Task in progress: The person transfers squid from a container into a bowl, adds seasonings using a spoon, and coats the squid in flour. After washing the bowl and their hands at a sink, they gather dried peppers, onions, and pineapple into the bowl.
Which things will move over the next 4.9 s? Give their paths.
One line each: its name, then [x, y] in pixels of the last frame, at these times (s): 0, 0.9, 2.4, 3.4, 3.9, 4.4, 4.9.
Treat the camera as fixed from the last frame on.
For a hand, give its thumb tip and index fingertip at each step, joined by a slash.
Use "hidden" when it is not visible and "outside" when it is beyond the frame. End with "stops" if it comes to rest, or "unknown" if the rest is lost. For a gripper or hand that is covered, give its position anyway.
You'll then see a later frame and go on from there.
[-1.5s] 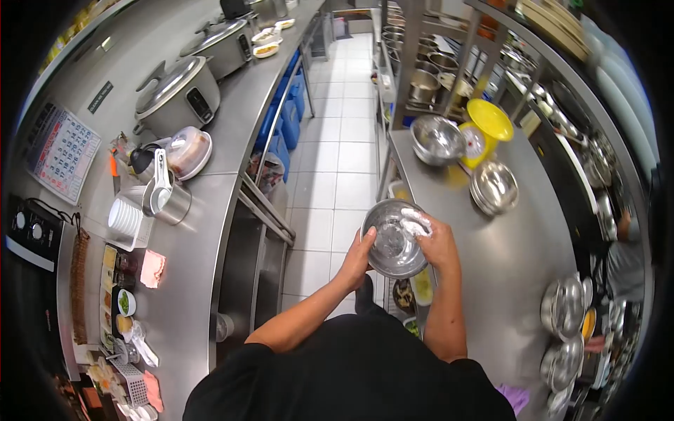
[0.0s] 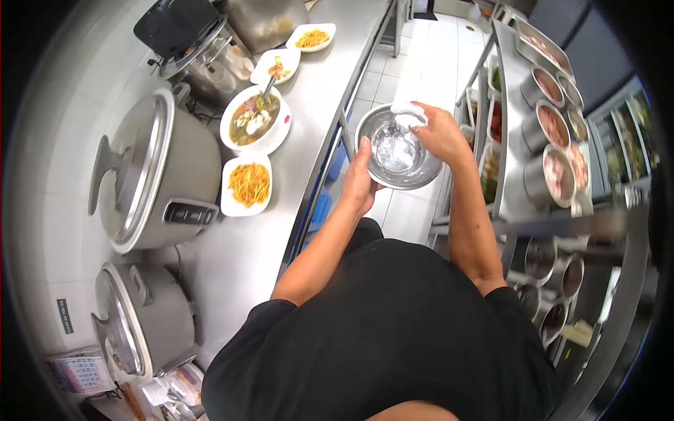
steel mixing bowl: [398, 147] [446, 2] outside stops
left hand: [363, 141]/[380, 142] outside/[437, 2] outside outside outside stops
right hand: [413, 130]/[405, 108] outside outside outside outside outside outside

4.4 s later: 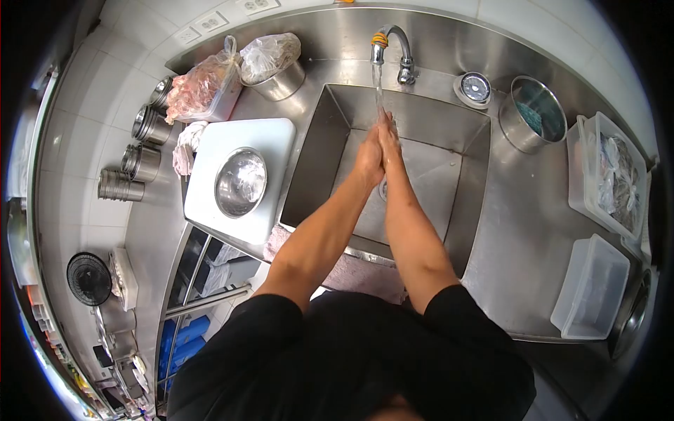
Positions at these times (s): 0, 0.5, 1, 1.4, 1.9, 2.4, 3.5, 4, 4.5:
steel mixing bowl: [240, 182] [240, 182] [240, 182] [240, 183] [378, 131] [408, 137] [389, 145] [381, 142] [384, 162]
left hand: [376, 125]/[388, 122] [385, 114]/[398, 126] [351, 122]/[352, 112] [228, 183]/[220, 173] [361, 137]/[363, 125] [379, 122]/[383, 118] [369, 136]/[363, 125] [365, 132]/[357, 118] [363, 143]/[366, 140]
right hand: [380, 117]/[380, 111] [386, 121]/[381, 123] [374, 118]/[370, 123] [362, 117]/[357, 122] [383, 119]/[386, 118] [386, 129]/[389, 121] [368, 174]/[369, 169] [366, 175]/[368, 166] [363, 158]/[365, 150]

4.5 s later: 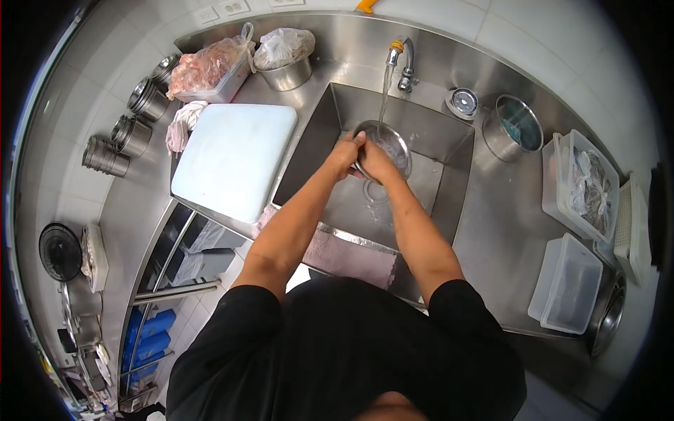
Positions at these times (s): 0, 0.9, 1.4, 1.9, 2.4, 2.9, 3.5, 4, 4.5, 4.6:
steel mixing bowl: [381, 152] [340, 202] [178, 339] outside [207, 395] [153, 394] [138, 406] [132, 411] [127, 412] [124, 413]
chrome faucet handle: [406, 84] [398, 108] hidden hidden hidden hidden hidden hidden hidden hidden
left hand: [364, 134]/[365, 133] [348, 207]/[372, 204] [187, 331]/[168, 317] outside [214, 401]/[218, 400] [157, 401]/[161, 400] [139, 413]/[144, 411] [134, 416]/[138, 415] outside [128, 420]/outside
right hand: [360, 150]/[362, 143] [406, 127]/[407, 111] [236, 242]/[227, 224] [236, 319]/[236, 312] [193, 317]/[194, 311] [149, 369]/[147, 369] [133, 383]/[128, 384] [124, 402]/[123, 406] [124, 408]/[122, 407] [121, 409]/[120, 407]

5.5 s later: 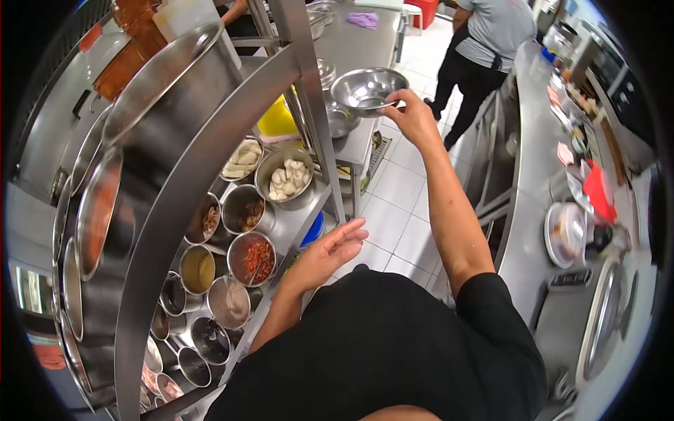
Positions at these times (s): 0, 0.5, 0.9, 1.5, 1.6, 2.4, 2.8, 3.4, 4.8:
steel mixing bowl: [369, 91] [309, 73] [310, 71] [353, 35] [368, 40] [399, 120] [378, 162] [360, 187] [262, 282]
dried red chili peppers: hidden hidden hidden hidden [101, 139] [79, 145] [79, 150] [75, 156] [273, 298]
left hand: [357, 252]/[360, 224] [365, 181]/[331, 159] unknown
right hand: [385, 113]/[392, 102] [324, 82]/[320, 72] [323, 78]/[324, 76] [377, 38]/[376, 36] [397, 45]/[395, 44] [448, 113]/[440, 111] [420, 144]/[414, 139] [402, 160]/[393, 156] [316, 249]/[296, 256]

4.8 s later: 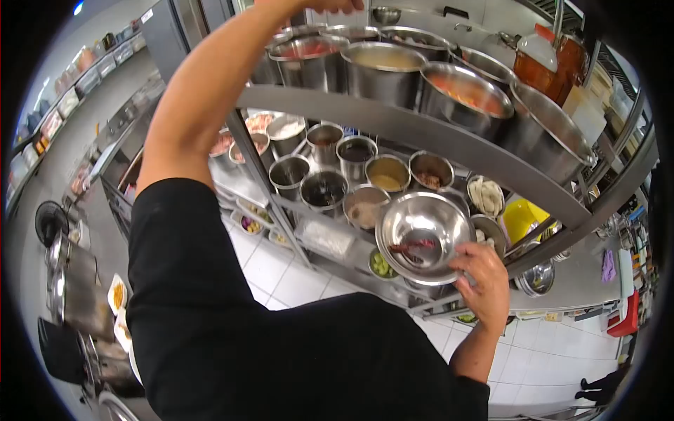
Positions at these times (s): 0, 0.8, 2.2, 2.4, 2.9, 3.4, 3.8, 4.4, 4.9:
steel mixing bowl: [425, 238] [417, 251] [408, 240] [369, 227] [347, 226] [363, 232] [395, 248] [391, 242] [384, 235]
dried red chili peppers: [412, 249] [404, 253] [396, 242] [365, 229] [341, 215] [355, 226] [392, 249] [388, 240] [373, 231]
red bell pepper pieces: hidden [355, 32] [354, 11] [272, 31] [349, 235] [361, 250] [393, 263] [388, 258] [378, 251]
left hand: [349, 17]/[355, 15] [354, 40]/[361, 42] [360, 15]/[361, 14] [348, 11]/[354, 13] [347, 202]/[357, 197] outside/[334, 0] [303, 38]/[297, 44] [312, 46]/[307, 40] [309, 36]/[298, 37]
right hand: [457, 280]/[456, 264] [435, 300]/[439, 285] [429, 285]/[432, 269] [400, 268]/[403, 253] [380, 269]/[376, 254] [390, 277]/[389, 264] [400, 289]/[407, 279] [399, 285]/[406, 273] [399, 279]/[403, 267]

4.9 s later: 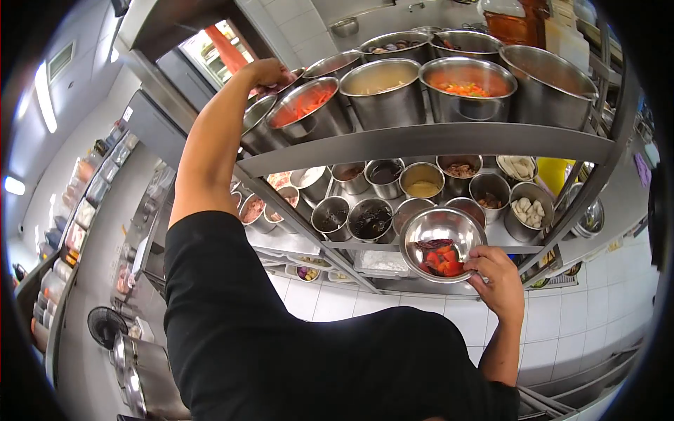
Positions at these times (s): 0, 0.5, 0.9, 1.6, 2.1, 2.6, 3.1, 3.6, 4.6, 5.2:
steel mixing bowl: [443, 244] [440, 251] [391, 267] [259, 274] [221, 257] [197, 239] [177, 252] [175, 224] [192, 173] [223, 150]
dried red chili peppers: [433, 244] [431, 251] [383, 270] [249, 278] [218, 260] [194, 239] [174, 249] [173, 223] [191, 172] [224, 147]
red bell pepper pieces: [443, 261] [442, 267] [401, 278] [266, 277] [227, 262] [202, 241] [179, 253] [176, 227] [190, 177] [222, 153]
red onion chunks: [284, 80] [280, 78] [267, 145] [259, 271] [223, 260] [199, 239] [179, 250] [176, 224] [191, 174] [223, 150]
rectangular steel pan of squid: hidden hidden hidden [213, 203] [213, 203] [213, 203] [212, 200] [227, 202] [218, 200] [218, 200]
left hand: [293, 81]/[284, 86] [287, 70]/[283, 76] [289, 105]/[287, 95] [237, 255]/[244, 250] [198, 261]/[198, 256] [180, 248]/[194, 247] [167, 252]/[172, 252] [167, 223]/[173, 223] [191, 166]/[198, 167] [218, 116]/[220, 112]
right hand: [471, 279]/[471, 267] [470, 284]/[470, 271] [433, 289]/[428, 277] [288, 275]/[273, 270] [237, 256]/[230, 253] [207, 238]/[202, 234] [207, 207]/[210, 193] [223, 208]/[222, 192] [189, 181]/[190, 177] [219, 158]/[221, 155]

